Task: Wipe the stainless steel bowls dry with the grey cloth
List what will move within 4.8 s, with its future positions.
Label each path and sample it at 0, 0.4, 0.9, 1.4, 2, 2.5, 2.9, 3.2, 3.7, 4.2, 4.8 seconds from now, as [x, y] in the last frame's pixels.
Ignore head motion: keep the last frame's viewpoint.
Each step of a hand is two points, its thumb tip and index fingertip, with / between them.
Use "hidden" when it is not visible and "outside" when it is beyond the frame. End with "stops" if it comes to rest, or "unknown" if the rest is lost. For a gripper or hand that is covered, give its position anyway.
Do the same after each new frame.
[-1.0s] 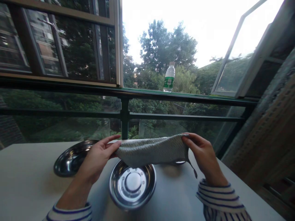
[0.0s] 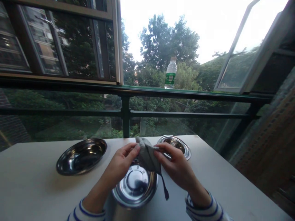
grey cloth: [148, 156] [140, 162] [146, 160] [146, 159] [158, 151] [144, 152] [128, 167] [124, 171] [119, 181] [117, 192] [132, 184]
left hand: [141, 146]/[145, 146] [141, 150]/[139, 142] [137, 145]/[128, 132] [138, 156]/[140, 156] [124, 145]/[125, 147] [113, 173]/[119, 173] [116, 176]/[122, 172] [116, 176]/[123, 174] [115, 178]/[119, 182] [113, 180]/[118, 176] [117, 184]/[121, 175]
right hand: [155, 152]/[151, 150] [159, 151]/[156, 138] [159, 146]/[159, 131] [158, 159]/[154, 152] [164, 147]/[163, 137] [146, 155]/[141, 145] [128, 167]/[128, 165] [122, 168]/[119, 168] [116, 184]/[113, 177] [117, 203]/[111, 198] [120, 202]/[117, 204]

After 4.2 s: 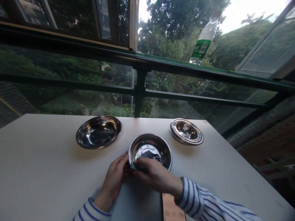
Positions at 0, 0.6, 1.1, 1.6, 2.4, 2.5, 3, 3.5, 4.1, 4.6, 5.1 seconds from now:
grey cloth: [136, 165] [149, 160] [150, 163] [149, 163] [148, 164] [153, 165] [145, 168] [140, 163] [141, 160] [148, 169] [139, 167]
deep stainless steel bowl with embossed base: [150, 156] [151, 155] [151, 156] [152, 157] [147, 157] [148, 158] [148, 161] [150, 161] [152, 162] [150, 163] [149, 165]
right hand: [137, 173]/[131, 169] [141, 173]/[137, 173] [151, 182]/[139, 177] unknown

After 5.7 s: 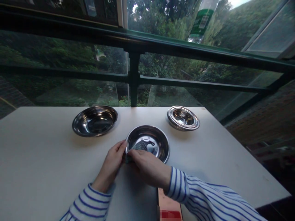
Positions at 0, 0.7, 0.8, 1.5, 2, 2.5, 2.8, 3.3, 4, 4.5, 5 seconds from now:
grey cloth: [137, 149] [141, 158] [150, 159] [139, 147] [153, 154] [151, 135] [157, 143] [167, 147] [165, 148] [166, 152] [165, 147]
left hand: [129, 142]/[131, 141] [128, 142]/[128, 139] [128, 142]/[128, 139] [132, 147]/[132, 143] [131, 146]/[131, 141] [131, 147]/[131, 141] [131, 147]/[131, 142] [131, 148]/[129, 141] [131, 148]/[130, 143] [130, 148]/[129, 143] [129, 146]/[129, 142]
right hand: [130, 165]/[126, 161] [142, 179]/[136, 176] [151, 180]/[145, 181] [132, 160]/[127, 156] [159, 172]/[153, 174] [161, 147]/[159, 152] [157, 135]/[151, 134] [176, 142]/[167, 144] [171, 146]/[167, 141] [172, 151]/[166, 146] [169, 145]/[165, 142]

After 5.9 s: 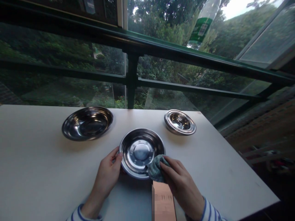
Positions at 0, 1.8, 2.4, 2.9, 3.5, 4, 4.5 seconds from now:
grey cloth: [157, 168] [121, 161] [121, 148] [122, 148] [124, 142] [141, 131] [158, 140]
deep stainless steel bowl with embossed base: [142, 153] [141, 149] [143, 150] [142, 148] [141, 147] [141, 148] [143, 149]
left hand: [124, 152]/[124, 146] [118, 149]/[126, 147] [116, 148]/[129, 152] [122, 151]/[125, 146] [124, 152]/[125, 144] [125, 153]/[124, 145] [128, 153]/[126, 146]
right hand: [166, 171]/[159, 162] [125, 161]/[121, 154] [122, 147]/[120, 144] [125, 148]/[119, 144] [127, 142]/[124, 136] [138, 133]/[139, 127] [156, 136]/[158, 132]

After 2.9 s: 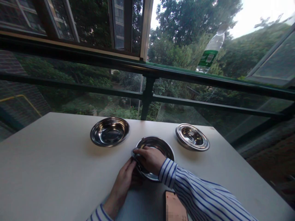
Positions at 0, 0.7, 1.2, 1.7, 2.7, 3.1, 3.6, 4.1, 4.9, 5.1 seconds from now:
grey cloth: [136, 157] [138, 151] [154, 142] [171, 153] [156, 147] [149, 166] [137, 149] [134, 166] [166, 160] [173, 139]
left hand: [137, 159]/[138, 155] [139, 161]/[138, 154] [140, 161]/[137, 154] [142, 162]/[139, 155] [142, 163]/[140, 156] [142, 162]/[140, 155] [140, 162]/[140, 156] [134, 158]/[139, 158] [138, 161]/[136, 153] [137, 161]/[136, 153]
right hand: [139, 156]/[133, 153] [140, 151]/[138, 146] [150, 143]/[151, 138] [168, 148]/[170, 144] [154, 149]/[154, 144] [147, 165]/[146, 161] [137, 150]/[133, 145] [138, 168]/[133, 162] [169, 164]/[163, 163] [175, 145]/[170, 143]

